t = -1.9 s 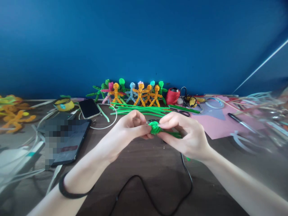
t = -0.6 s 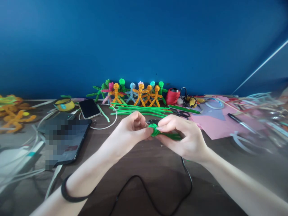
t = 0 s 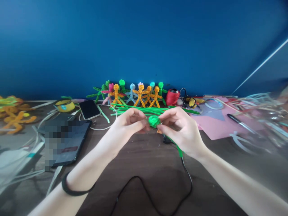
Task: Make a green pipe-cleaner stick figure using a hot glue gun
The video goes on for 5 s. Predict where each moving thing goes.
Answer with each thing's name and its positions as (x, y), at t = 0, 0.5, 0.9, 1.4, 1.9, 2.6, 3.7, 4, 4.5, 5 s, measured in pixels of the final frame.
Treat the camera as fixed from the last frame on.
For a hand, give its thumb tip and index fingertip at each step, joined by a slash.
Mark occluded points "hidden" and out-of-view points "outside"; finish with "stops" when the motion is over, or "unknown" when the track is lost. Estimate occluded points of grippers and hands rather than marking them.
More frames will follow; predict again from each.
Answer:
green pipe-cleaner figure with coiled head and loose strands: (154, 122) (153, 124) (148, 124) (149, 125) (150, 125) (149, 126) (149, 124) (149, 125) (151, 128) (157, 130)
left hand: (150, 119)/(146, 119) (154, 124)/(152, 120) (147, 121)/(145, 119) (148, 122)/(146, 119) (148, 123)/(146, 120) (148, 123)/(146, 120) (147, 123)/(145, 117) (147, 123)/(146, 118) (148, 126)/(149, 122) (156, 128)/(156, 124)
right hand: (157, 127)/(163, 121) (155, 130)/(163, 120) (161, 119)/(160, 120) (161, 122)/(161, 122) (161, 124)/(164, 124) (162, 126)/(169, 126) (157, 121)/(165, 124) (156, 122)/(161, 121) (160, 118)/(146, 119) (158, 122)/(145, 120)

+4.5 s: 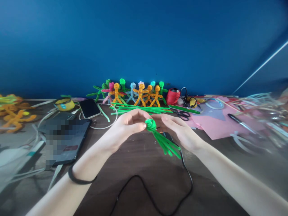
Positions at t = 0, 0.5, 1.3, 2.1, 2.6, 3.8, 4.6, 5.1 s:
left hand: (149, 124)/(150, 121) (157, 127)/(157, 123) (156, 126)/(156, 122) (155, 124)/(151, 118) (157, 123)/(149, 121) (156, 124)/(151, 128) (159, 127)/(150, 131) (159, 128)/(150, 131)
right hand: (161, 117)/(147, 118) (159, 120)/(146, 119) (159, 124)/(148, 124) (160, 123)/(150, 119) (161, 121)/(157, 122) (160, 123)/(155, 124) (160, 127)/(158, 127) (160, 129)/(160, 127)

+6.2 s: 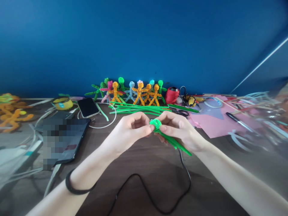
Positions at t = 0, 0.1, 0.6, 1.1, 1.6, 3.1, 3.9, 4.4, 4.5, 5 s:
left hand: (156, 126)/(149, 130) (156, 126)/(149, 129) (158, 126)/(149, 131) (157, 126)/(149, 131) (157, 127)/(150, 131) (158, 129)/(151, 133) (158, 129)/(150, 133) (157, 128)/(150, 133) (158, 129)/(150, 133) (158, 131)/(150, 136)

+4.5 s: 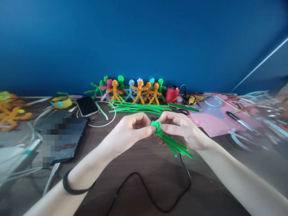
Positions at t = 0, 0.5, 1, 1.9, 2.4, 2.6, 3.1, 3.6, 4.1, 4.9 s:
green pipe-cleaner figure with coiled head and loose strands: (158, 128) (157, 129) (156, 123) (153, 120) (152, 119) (148, 116) (154, 122) stops
left hand: (158, 127)/(149, 132) (157, 129)/(149, 135) (158, 125)/(149, 121) (156, 125)/(153, 116) (154, 123)/(151, 115) (152, 120)/(149, 113) (160, 127)/(161, 118) (158, 126)/(161, 122) (157, 126)/(160, 123) (156, 124)/(156, 120)
right hand: (160, 127)/(160, 127) (159, 129)/(160, 129) (159, 120)/(156, 120) (153, 127)/(156, 120) (153, 128)/(155, 120) (157, 124)/(159, 112) (158, 128)/(156, 118) (158, 129)/(159, 120) (158, 129)/(159, 122) (158, 125)/(158, 118)

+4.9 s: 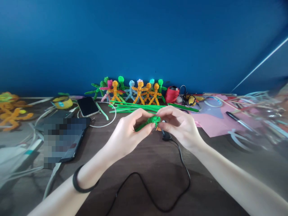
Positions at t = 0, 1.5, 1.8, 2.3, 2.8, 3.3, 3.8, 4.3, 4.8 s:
right hand: (158, 125)/(158, 118) (156, 126)/(157, 121) (156, 126)/(157, 121) (156, 126)/(158, 121) (156, 126)/(158, 121) (156, 125)/(157, 121) (156, 128)/(158, 124) (157, 128)/(159, 121) (157, 127)/(161, 120)

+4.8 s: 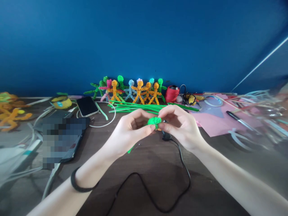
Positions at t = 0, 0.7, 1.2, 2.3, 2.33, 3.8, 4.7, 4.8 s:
right hand: (157, 127)/(161, 120) (156, 125)/(157, 118) (156, 126)/(157, 121) (155, 125)/(158, 120) (155, 125)/(158, 120) (157, 125)/(159, 120) (162, 115)/(158, 117) (160, 116)/(157, 116)

